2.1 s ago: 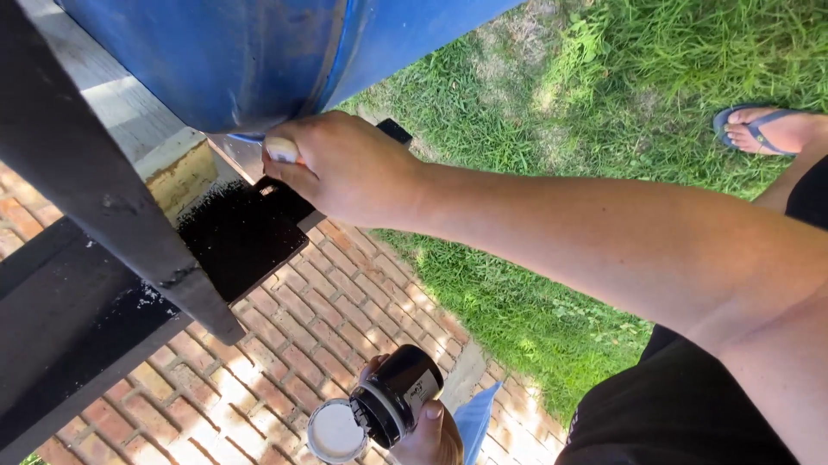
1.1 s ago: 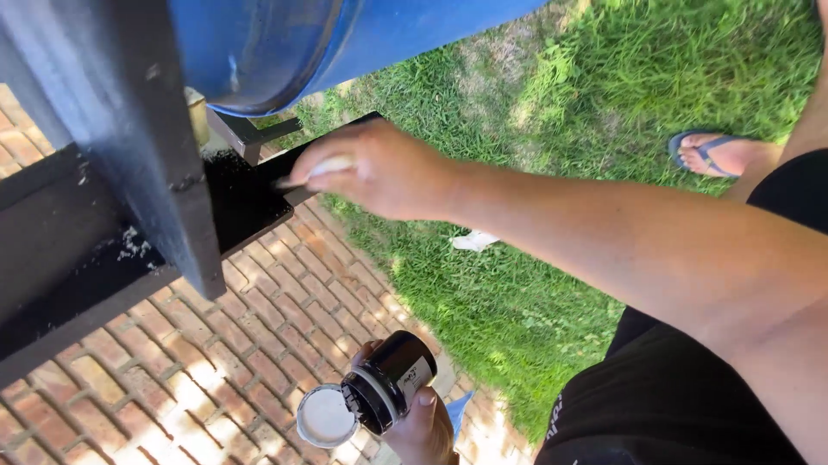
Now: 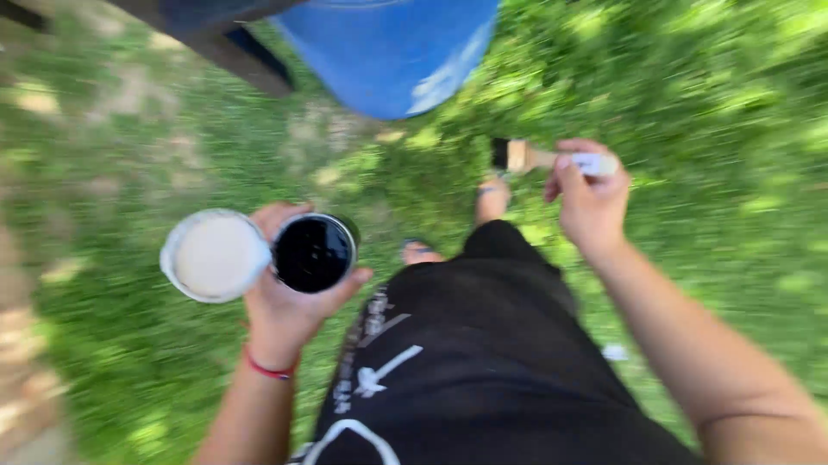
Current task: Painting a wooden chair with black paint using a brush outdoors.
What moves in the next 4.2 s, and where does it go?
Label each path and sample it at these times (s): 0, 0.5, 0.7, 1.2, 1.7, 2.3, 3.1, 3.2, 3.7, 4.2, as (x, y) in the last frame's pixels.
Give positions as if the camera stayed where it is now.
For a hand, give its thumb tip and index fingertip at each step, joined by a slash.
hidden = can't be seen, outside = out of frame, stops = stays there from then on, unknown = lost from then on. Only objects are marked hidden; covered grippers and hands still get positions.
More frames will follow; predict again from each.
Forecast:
wooden-handled paintbrush: (543, 159) (634, 74) (623, 73) (554, 175) (372, 117) outside outside outside outside (695, 4)
black paint jar with white flip lid: (314, 252) (687, 229) (705, 223) (680, 293) (708, 219) (760, 49) outside outside outside (754, 1)
left hand: (367, 275)/(303, 219) (673, 276)/(658, 177) (683, 290)/(644, 178) (582, 258)/(617, 191) (412, 155)/(451, 140) (802, 119)/outside outside outside outside (677, 26)/(652, 35)
right hand: (556, 159)/(552, 150) (732, 158)/(687, 131) (764, 154)/(708, 123) (661, 202)/(622, 190) (753, 163)/(665, 117) outside outside outside outside outside

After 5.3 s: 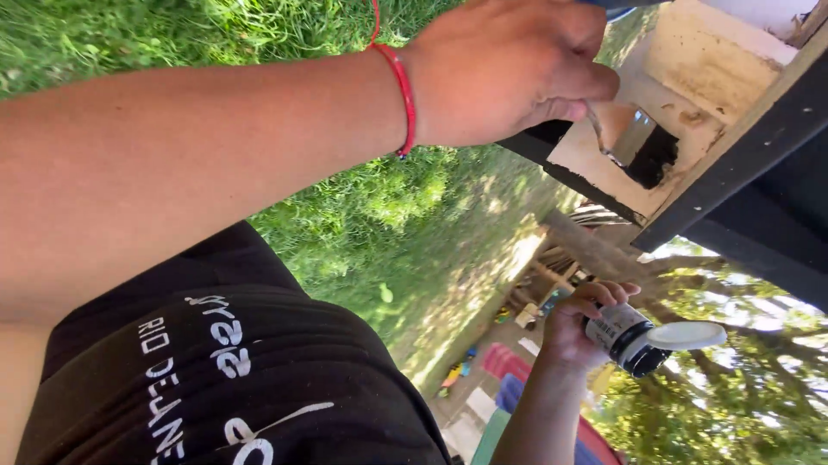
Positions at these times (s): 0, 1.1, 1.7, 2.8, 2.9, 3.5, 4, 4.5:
wooden-handled paintbrush: (615, 132) (591, 116) (619, 106) hidden hidden (577, 108) (551, 121) (592, 115)
black paint jar with white flip lid: (626, 340) (630, 321) (637, 309) (638, 305) (638, 306) (628, 301) (623, 295) (623, 296)
left hand: (580, 111)/(596, 96) (556, 93)/(559, 95) (582, 102)/(581, 94) (523, 179)/(528, 196) (520, 176)/(526, 194) (588, 102)/(533, 106) (501, 111)/(507, 98) (541, 126)/(531, 135)
right hand: (639, 317)/(637, 297) (657, 306)/(637, 278) (659, 284)/(639, 262) (662, 281)/(639, 258) (661, 281)/(639, 259) (654, 276)/(628, 257) stops

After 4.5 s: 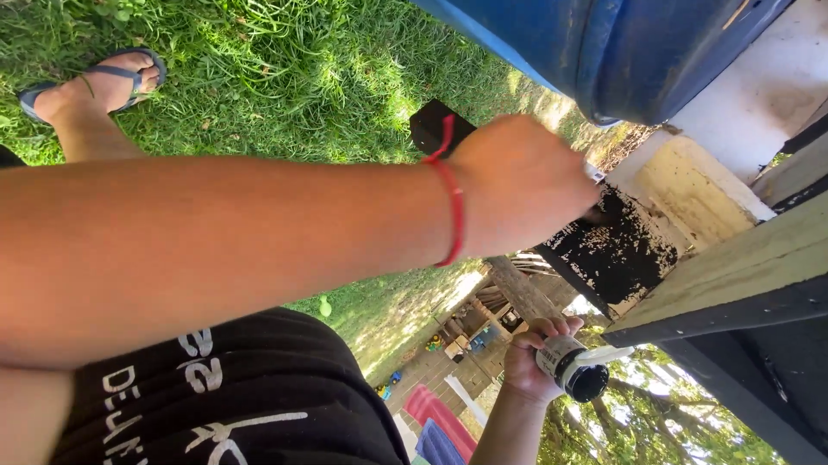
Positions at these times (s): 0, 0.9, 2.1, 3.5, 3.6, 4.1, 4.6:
wooden-handled paintbrush: (591, 211) (610, 266) (553, 243) (618, 263) (628, 220) (587, 241) (580, 288)
black paint jar with white flip lid: (571, 368) (562, 371) (552, 370) (544, 363) (545, 361) (549, 361) (552, 358)
left hand: (542, 208)/(531, 213) (560, 256)/(579, 252) (494, 235)/(515, 235) (585, 235)/(589, 244) (598, 233)/(595, 223) (562, 246)/(598, 246) (540, 278)/(552, 269)
right hand: (599, 351)/(579, 326) (583, 350)/(568, 329) (574, 348)/(559, 330) (556, 338)/(547, 327) (555, 337)/(548, 323) (565, 335)/(551, 326) (566, 337)/(556, 324)

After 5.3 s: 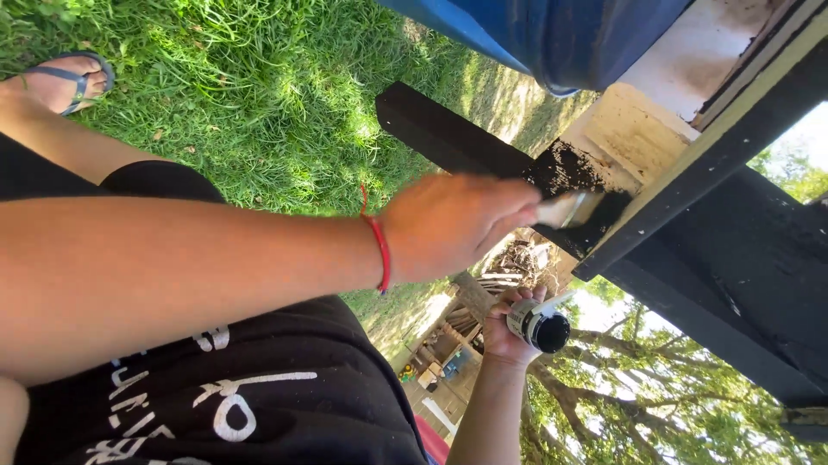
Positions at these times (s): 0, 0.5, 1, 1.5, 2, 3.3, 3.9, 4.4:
wooden-handled paintbrush: (556, 211) (531, 252) (522, 253) (532, 241) (483, 212) (561, 144) (585, 176) (607, 203)
black paint jar with white flip lid: (537, 325) (530, 328) (522, 331) (496, 332) (489, 346) (487, 341) (493, 333) (494, 329)
left hand: (523, 218)/(518, 226) (497, 260)/(498, 257) (491, 259)/(495, 253) (512, 249)/(502, 245) (462, 228)/(461, 221) (511, 121)/(513, 128) (530, 143)/(525, 138) (556, 177)/(552, 176)
right hand: (552, 309)/(543, 290) (546, 315)/(535, 295) (535, 318)/(526, 298) (513, 324)/(499, 302) (503, 336)/(488, 316) (503, 321)/(485, 306) (514, 314)/(492, 299) (514, 312)/(492, 292)

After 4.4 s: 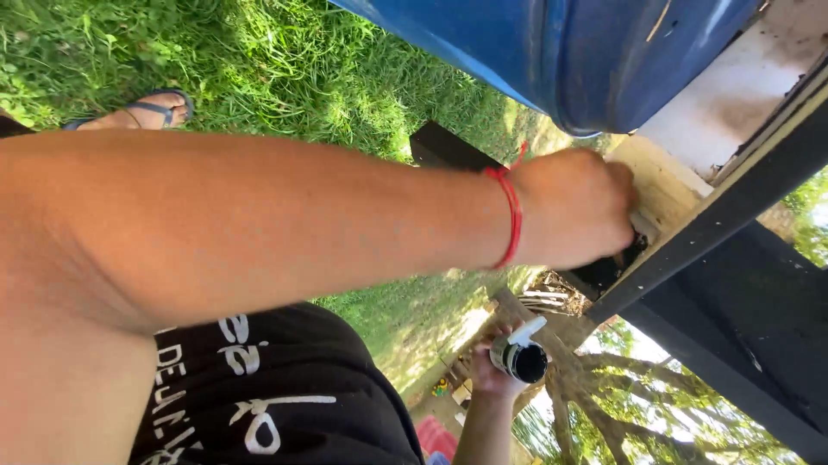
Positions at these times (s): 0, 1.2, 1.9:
wooden-handled paintbrush: (624, 252) (556, 217) (631, 226)
left hand: (574, 224)/(571, 222) (527, 199)/(522, 203) (563, 197)/(574, 199)

